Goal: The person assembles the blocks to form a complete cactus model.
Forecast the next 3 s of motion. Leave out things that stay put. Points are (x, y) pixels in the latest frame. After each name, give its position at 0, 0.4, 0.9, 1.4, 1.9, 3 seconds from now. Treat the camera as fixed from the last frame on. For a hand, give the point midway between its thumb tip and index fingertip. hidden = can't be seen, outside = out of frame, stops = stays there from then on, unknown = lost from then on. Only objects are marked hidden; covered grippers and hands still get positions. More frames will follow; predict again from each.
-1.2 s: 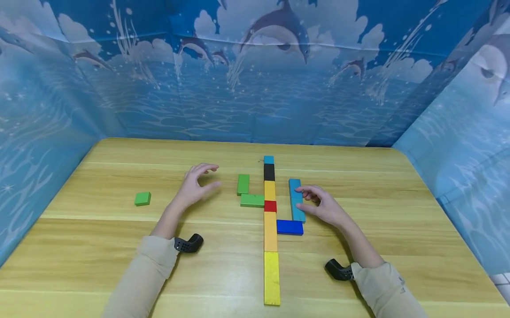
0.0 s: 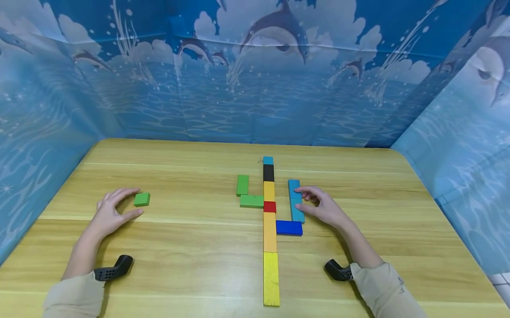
small green square block: (142, 200) (142, 200) (143, 197) (177, 182) (213, 169) (242, 165)
left hand: (149, 200) (148, 200) (149, 198) (182, 183) (219, 169) (248, 165)

